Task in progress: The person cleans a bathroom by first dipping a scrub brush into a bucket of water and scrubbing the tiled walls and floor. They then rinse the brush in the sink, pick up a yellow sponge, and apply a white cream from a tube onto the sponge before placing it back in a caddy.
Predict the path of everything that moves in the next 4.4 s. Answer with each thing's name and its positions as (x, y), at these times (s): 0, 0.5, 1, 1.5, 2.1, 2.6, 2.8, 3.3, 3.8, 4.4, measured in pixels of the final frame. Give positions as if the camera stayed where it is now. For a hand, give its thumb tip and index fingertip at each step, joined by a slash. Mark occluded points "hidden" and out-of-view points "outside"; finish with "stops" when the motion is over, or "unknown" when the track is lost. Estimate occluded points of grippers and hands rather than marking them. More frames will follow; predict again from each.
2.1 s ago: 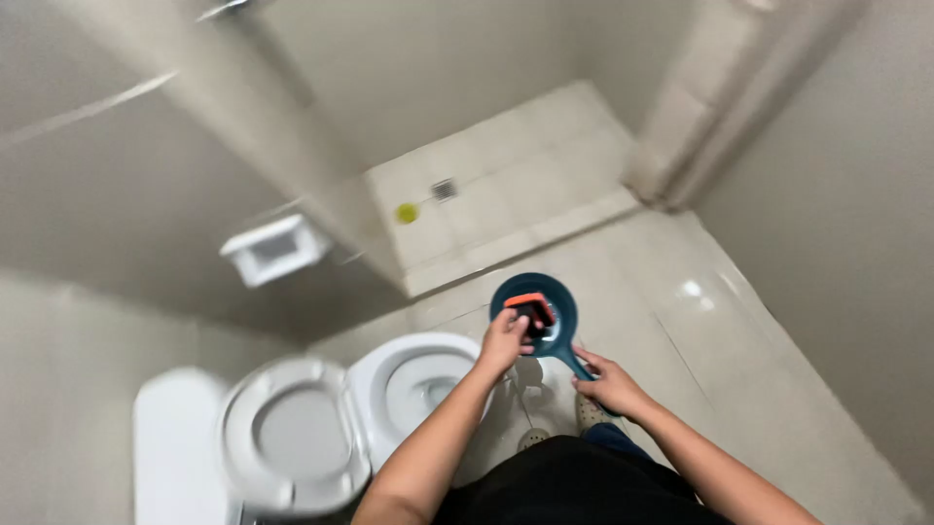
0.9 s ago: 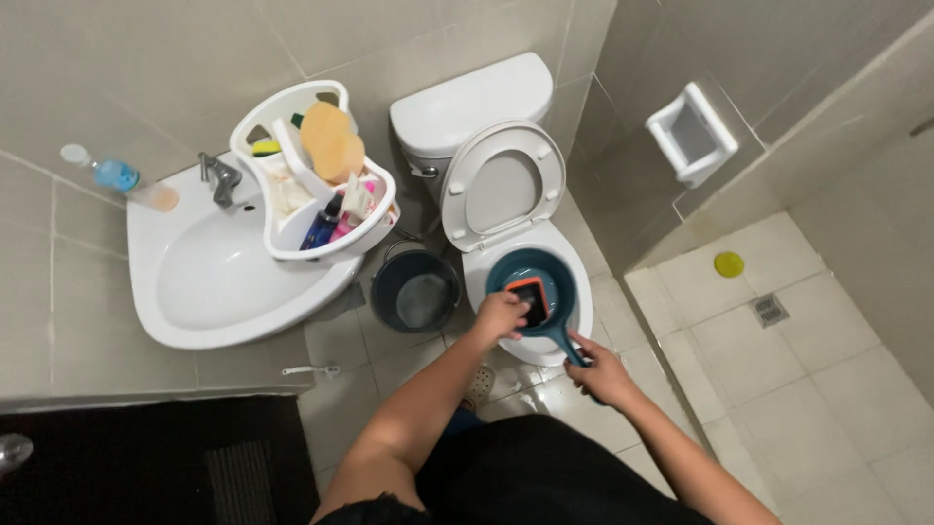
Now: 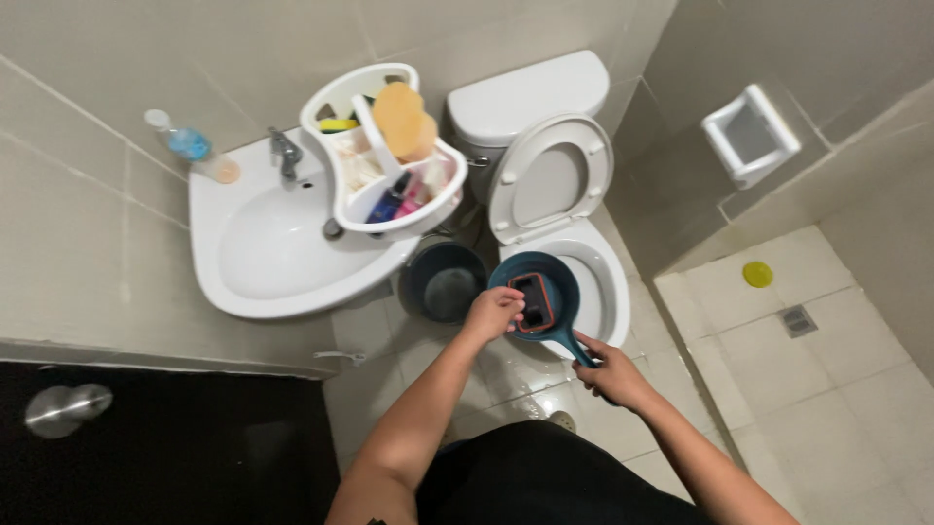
teal plastic water dipper: (537, 300) (413, 274) (407, 279) (440, 271) (451, 291) (428, 285) (429, 281) (435, 282) (442, 295) (456, 319)
orange scrub brush with black handle: (531, 302) (402, 277) (390, 281) (430, 276) (447, 292) (423, 286) (426, 284) (432, 284) (439, 295) (454, 320)
dark plastic bucket: (442, 283) (442, 283) (442, 283) (442, 283) (442, 283) (442, 283) (442, 283) (442, 283) (460, 284) (481, 321)
left hand: (523, 306)/(523, 297) (418, 286)/(420, 282) (399, 289)/(399, 294) (433, 307)/(431, 318) (484, 327)/(479, 330) (450, 314)/(446, 319) (449, 310)/(446, 315) (448, 309)/(446, 314) (452, 320)/(445, 322) (465, 343)/(458, 344)
right hand: (577, 370)/(576, 336) (460, 339)/(461, 306) (431, 343)/(441, 318) (445, 335)/(460, 315) (463, 346)/(470, 329) (461, 321)/(456, 324) (455, 318)/(452, 321) (469, 318)/(469, 322) (472, 316)/(471, 320) (491, 355)/(493, 360)

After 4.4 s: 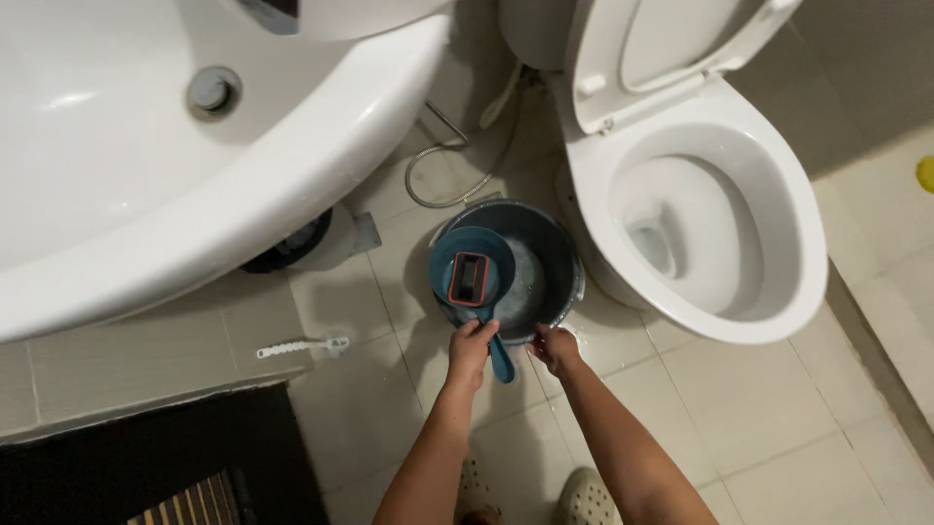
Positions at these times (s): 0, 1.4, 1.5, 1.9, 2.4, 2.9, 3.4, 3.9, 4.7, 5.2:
teal plastic water dipper: (473, 277) (570, 348) (553, 345) (533, 325) (523, 339) (518, 361) (560, 333) (552, 359) (689, 203) (635, 165)
orange scrub brush with black handle: (468, 279) (579, 339) (573, 341) (586, 365) (580, 389) (565, 397) (590, 383) (584, 327) (630, 167) (573, 177)
dark plastic bucket: (512, 271) (551, 351) (551, 351) (564, 339) (559, 353) (547, 360) (549, 310) stops
left hand: (497, 317)/(482, 320) (565, 417)/(551, 392) (557, 409)/(541, 387) (526, 370)/(522, 359) (513, 373)/(509, 372) (536, 403)/(533, 402) (554, 385)/(541, 373) (554, 448)/(547, 423) (582, 402)/(575, 327) (507, 382)/(519, 311)
right hand: (536, 324)/(539, 330) (577, 359)/(574, 343) (575, 361)/(575, 348) (608, 380)/(602, 375) (597, 402)/(593, 401) (581, 404)/(575, 405) (609, 400)/(606, 391) (593, 368)/(584, 367) (638, 215)/(635, 174) (587, 228)/(576, 194)

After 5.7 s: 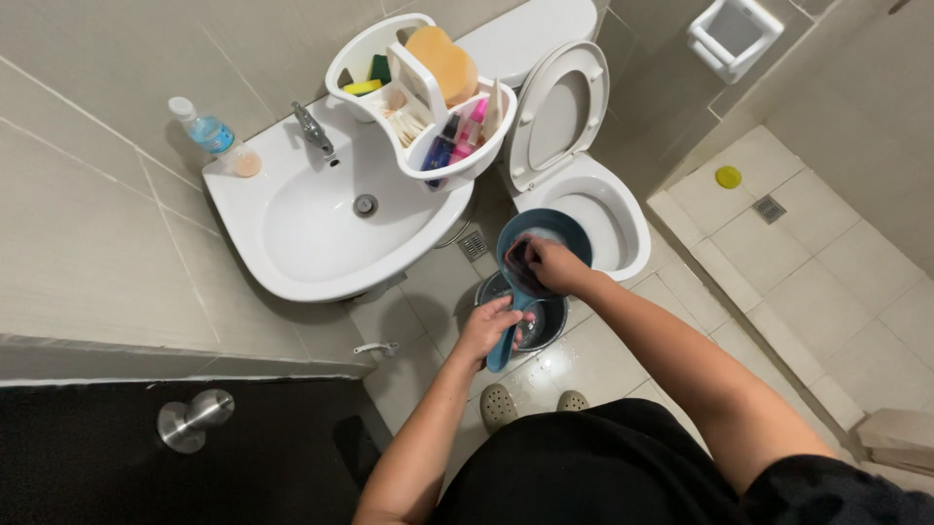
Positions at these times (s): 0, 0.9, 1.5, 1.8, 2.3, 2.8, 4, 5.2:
teal plastic water dipper: (540, 261) (505, 251) (497, 231) (513, 230) (499, 234) (501, 246) (508, 240) (701, 267)
orange scrub brush with black handle: (522, 260) (497, 256) (489, 236) (500, 233) (498, 238) (494, 243) (507, 231) (704, 265)
left hand: (522, 313)/(519, 299) (514, 303)/(508, 291) (520, 282)/(503, 271) (536, 286)/(520, 271) (513, 256)/(515, 244) (499, 249)/(493, 241) (498, 225)/(500, 229) (696, 271)/(703, 265)
right hand: (526, 266)/(528, 258) (517, 269)/(524, 270) (506, 271)/(512, 286) (506, 274)/(512, 288) (518, 269)/(527, 281) (525, 278)/(543, 287) (525, 278)/(540, 288) (695, 306)/(701, 322)

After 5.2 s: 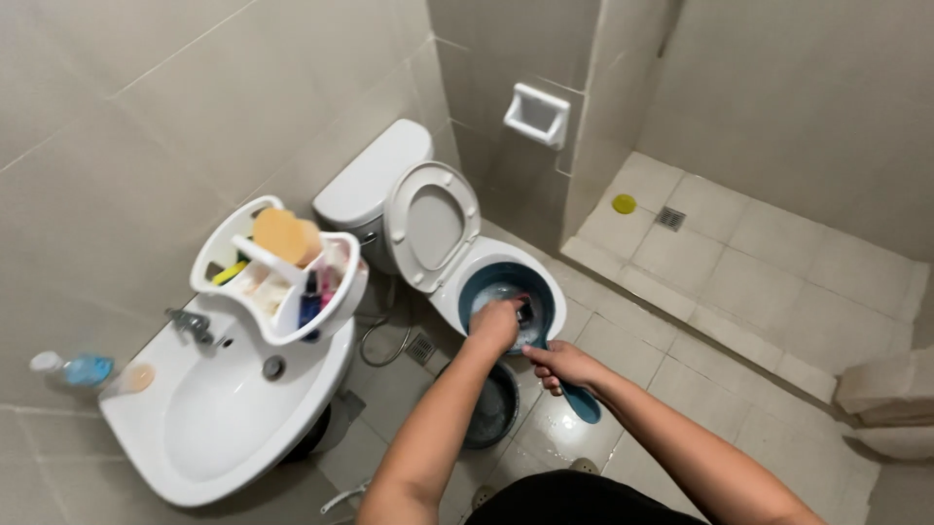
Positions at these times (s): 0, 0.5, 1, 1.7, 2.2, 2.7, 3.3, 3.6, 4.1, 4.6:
teal plastic water dipper: (512, 314) (603, 322) (700, 331) (844, 432) outside outside outside outside outside outside
orange scrub brush with black handle: (521, 309) (614, 310) (717, 336) (858, 449) outside outside outside outside outside outside
left hand: (513, 317)/(524, 308) (600, 313)/(611, 310) (707, 332)/(719, 340) (857, 429)/(863, 457) outside outside outside outside outside outside
right hand: (521, 350)/(533, 361) (607, 360)/(614, 374) (682, 367)/(682, 383) (795, 450)/(787, 466) outside outside outside outside outside outside

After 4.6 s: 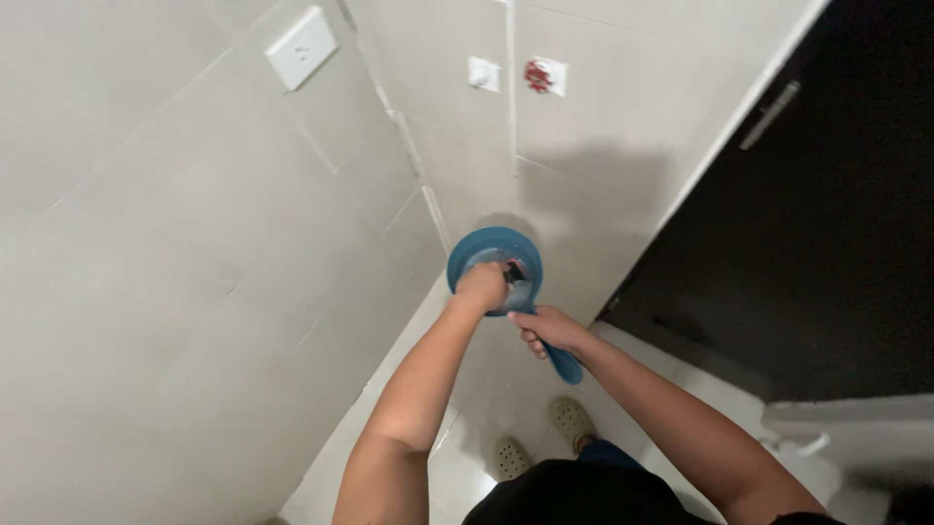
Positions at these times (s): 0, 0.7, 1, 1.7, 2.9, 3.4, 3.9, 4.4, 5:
teal plastic water dipper: (499, 277) (535, 286) (536, 292) (543, 305) (552, 294) (559, 287) (555, 298) (560, 300) (542, 296)
orange scrub brush with black handle: (511, 273) (548, 286) (549, 287) (556, 299) (538, 270) (556, 211) (553, 225) (535, 191) (484, 169)
left hand: (502, 282)/(509, 272) (539, 297)/(543, 287) (545, 301)/(547, 290) (550, 307)/(555, 295) (544, 269)/(530, 274) (559, 207)/(553, 222) (545, 218)/(549, 223) (514, 201)/(527, 197) (465, 183)/(481, 177)
right hand: (512, 315)/(523, 325) (533, 326)/(543, 337) (538, 330)/(547, 342) (546, 349)/(545, 355) (546, 336)/(553, 344) (558, 327)/(563, 333) (562, 339)/(561, 341) (566, 340)/(569, 343) (556, 337)/(559, 341)

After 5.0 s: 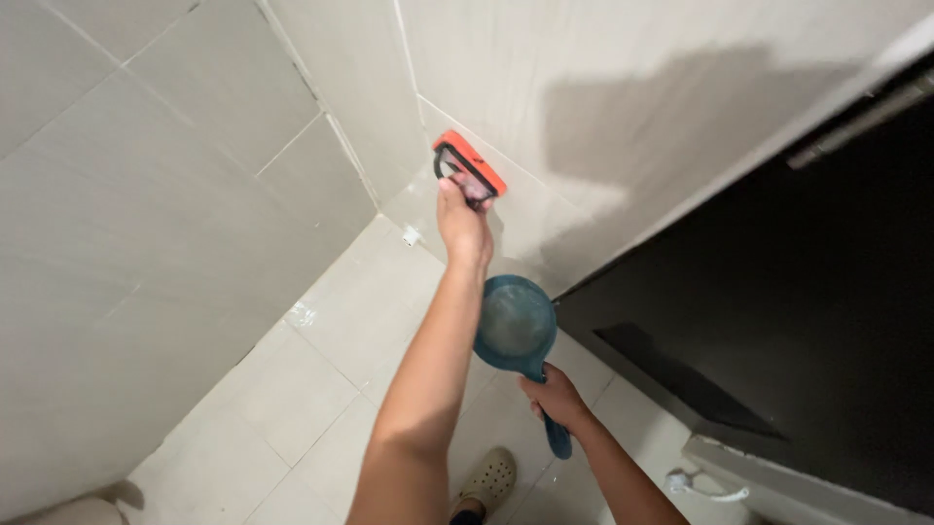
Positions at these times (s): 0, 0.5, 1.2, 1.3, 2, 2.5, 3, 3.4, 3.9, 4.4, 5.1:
teal plastic water dipper: (515, 325) (512, 316) (493, 302) (493, 302) (477, 293) (464, 268) (464, 261) (460, 279) (470, 290) (462, 317) (458, 294)
orange scrub brush with black handle: (467, 168) (455, 172) (450, 203) (447, 192) (420, 163) (429, 156) (432, 129) (436, 138) (425, 172) (393, 149) (422, 150)
left hand: (442, 182)/(463, 176) (444, 186)/(434, 165) (443, 214)/(435, 214) (440, 204)/(431, 204) (413, 179)/(403, 180) (421, 171)/(418, 177) (423, 141)/(423, 151) (424, 149)/(425, 160) (413, 176)/(419, 185) (381, 160)/(386, 167) (412, 164)/(416, 170)
right hand: (524, 377)/(526, 380) (514, 365)/(529, 377) (500, 354)/(507, 361) (501, 354)/(506, 360) (488, 343)/(493, 346) (469, 320)/(475, 323) (464, 312)/(466, 312) (463, 321)/(463, 325) (475, 337)/(474, 339) (478, 364)/(474, 364) (467, 339)/(468, 339)

